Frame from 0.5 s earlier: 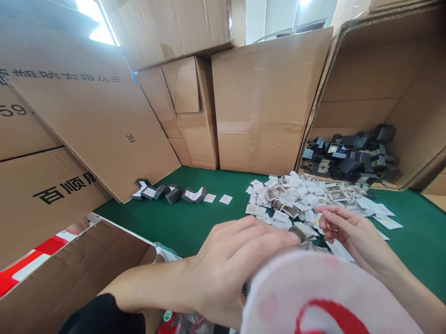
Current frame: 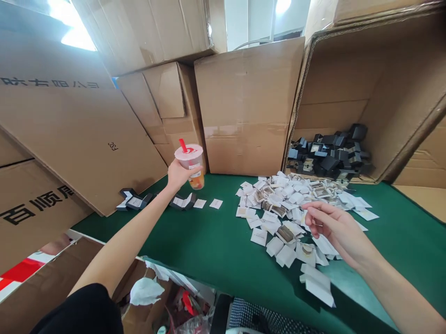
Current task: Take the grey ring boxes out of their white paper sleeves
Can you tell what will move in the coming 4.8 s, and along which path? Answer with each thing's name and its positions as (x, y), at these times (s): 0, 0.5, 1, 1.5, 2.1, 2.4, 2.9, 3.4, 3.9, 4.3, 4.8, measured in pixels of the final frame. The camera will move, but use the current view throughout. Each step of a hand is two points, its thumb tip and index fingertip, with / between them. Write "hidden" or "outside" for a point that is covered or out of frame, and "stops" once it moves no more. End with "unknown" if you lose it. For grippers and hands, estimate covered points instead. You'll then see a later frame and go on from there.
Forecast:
plastic drink cup with red straw: (192, 167) (166, 167) (167, 163) stops
grey hinged ring box: hidden hidden hidden hidden hidden hidden (339, 143) (365, 130) (397, 198) (399, 207) (327, 185)
grey hinged ring box: hidden hidden hidden hidden hidden hidden hidden (362, 152) (436, 233) (439, 247) outside
left hand: (200, 168)/(189, 162) (180, 161)/(177, 165) (247, 193)/(252, 182) (254, 206)/(260, 195) (247, 198)/(250, 190) (246, 195)/(247, 189) (247, 197)/(248, 189) (248, 198)/(250, 190) (265, 213)/(273, 207) (297, 228)/(296, 222) (293, 229)/(295, 208)
right hand: (309, 208)/(302, 209) (311, 204)/(305, 206) (300, 213)/(295, 214) (317, 179)/(312, 183) (314, 154)/(319, 146) (316, 153)/(319, 155) (328, 143)/(334, 146) (363, 132)/(370, 143) (402, 210)/(416, 220) (404, 222)/(408, 224) (334, 204)/(329, 201)

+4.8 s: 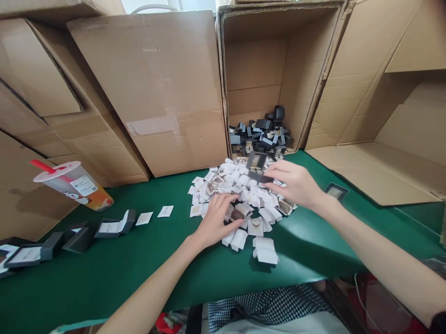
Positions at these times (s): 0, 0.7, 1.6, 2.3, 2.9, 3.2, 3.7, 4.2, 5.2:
grey hinged ring box: (259, 168) (214, 203) (215, 202) (221, 194) (224, 200) (228, 201) (228, 200) (220, 193) (226, 201)
white folded paper insert: hidden hidden (247, 201) (240, 194) (242, 194) (240, 195) (239, 197) (242, 189) (226, 199)
left hand: (241, 217)/(240, 196) (215, 190)/(223, 188) (216, 190)/(223, 192) (220, 206)/(221, 188) (222, 196)/(226, 190) (219, 197)/(228, 192) (221, 194)/(228, 190) (213, 188)/(222, 184) (217, 192)/(229, 191)
right hand: (266, 183)/(263, 182) (248, 215)/(238, 205) (245, 193)/(245, 193) (245, 197)/(245, 191) (244, 194)/(245, 192) (245, 196)/(244, 188) (245, 198)/(242, 185) (248, 191)/(249, 189) (243, 205)/(228, 202)

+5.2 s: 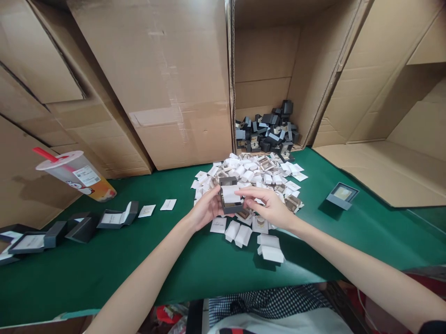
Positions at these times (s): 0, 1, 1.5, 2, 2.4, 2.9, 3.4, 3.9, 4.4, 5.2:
grey hinged ring box: (230, 196) (226, 196) (229, 199) (228, 200) (227, 201) (230, 200) (231, 203) (231, 203) (231, 203) (237, 205)
white folded paper insert: (231, 194) (225, 194) (228, 196) (228, 198) (227, 200) (229, 201) (231, 204) (229, 202) (230, 204) (236, 206)
left hand: (221, 186)/(234, 186) (227, 194)/(228, 184) (229, 196)/(226, 185) (230, 196)/(230, 188) (229, 195)/(230, 192) (230, 195)/(230, 187) (231, 197)/(232, 191) (229, 196)/(231, 193) (231, 198)/(232, 192) (234, 198)/(239, 191)
right hand: (248, 200)/(234, 197) (245, 207)/(231, 203) (242, 212)/(229, 210) (241, 215)/(229, 212) (240, 216)/(227, 215) (248, 206)/(236, 211) (247, 208)/(233, 211) (247, 211)/(232, 213) (247, 211)/(232, 216) (245, 201)/(240, 202)

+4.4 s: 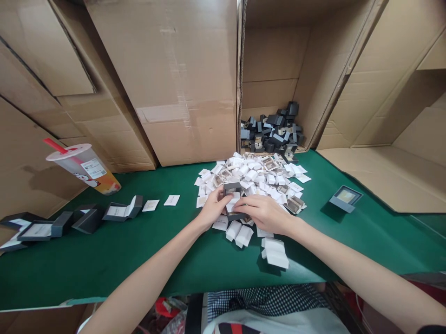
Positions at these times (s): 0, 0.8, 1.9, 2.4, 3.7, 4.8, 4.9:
white folded paper insert: (233, 201) (240, 204) (246, 188) (236, 201) (239, 204) (240, 201) (241, 201)
left hand: (234, 195)/(235, 190) (238, 196)/(243, 190) (225, 183)/(238, 183) (230, 186)/(242, 186) (247, 208)/(245, 194) (237, 199)/(238, 196) (238, 201)/(238, 196)
right hand: (250, 209)/(235, 213) (249, 199)/(243, 200) (255, 194)/(252, 190) (246, 205)/(238, 205) (245, 200)/(244, 204) stops

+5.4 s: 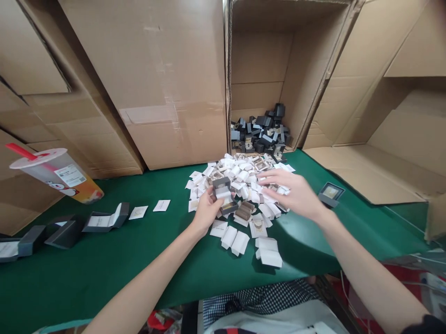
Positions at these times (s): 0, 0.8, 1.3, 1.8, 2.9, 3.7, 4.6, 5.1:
grey hinged ring box: (224, 196) (212, 188) (213, 188) (223, 193) (227, 192) (232, 195) (233, 194) (236, 196)
white folded paper insert: (223, 193) (211, 186) (212, 186) (223, 191) (225, 190) hidden hidden hidden
white folded paper insert: hidden hidden (268, 179) (251, 177) (245, 190) (238, 203) stops
left hand: (227, 198)/(223, 185) (216, 192)/(212, 178) (217, 192)/(213, 179) (226, 196)/(224, 182) (226, 192)/(227, 181) (228, 194)/(231, 184) (232, 198)/(231, 184) (236, 202)/(232, 185)
right hand: (266, 190)/(261, 185) (289, 179)/(286, 177) (265, 182)/(266, 180) (262, 181)/(257, 181) (248, 199)/(248, 187) (244, 211)/(238, 199) (244, 196)/(241, 196) (242, 197)/(242, 197)

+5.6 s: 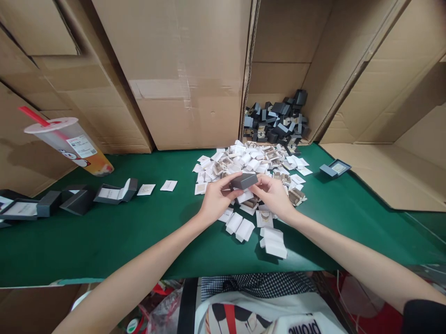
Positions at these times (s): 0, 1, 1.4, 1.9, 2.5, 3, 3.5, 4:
grey hinged ring box: (244, 183) (238, 173) (239, 185) (242, 189) (239, 189) (235, 187) (241, 193) (242, 194)
white folded paper insert: (245, 196) (241, 182) hidden hidden hidden hidden hidden hidden
left hand: (244, 191)/(243, 174) (243, 191)/(234, 165) (244, 198)/(239, 174) (232, 195)/(245, 177) (226, 193)/(242, 178) (235, 190)/(238, 174) (230, 189)/(247, 183) (230, 191)/(248, 183)
right hand: (249, 184)/(251, 190) (250, 184)/(251, 181) (250, 185)/(247, 184) (252, 189)/(246, 180) (252, 185)/(241, 179) (249, 178)/(245, 175) (250, 181)/(244, 178) (248, 180)/(246, 180)

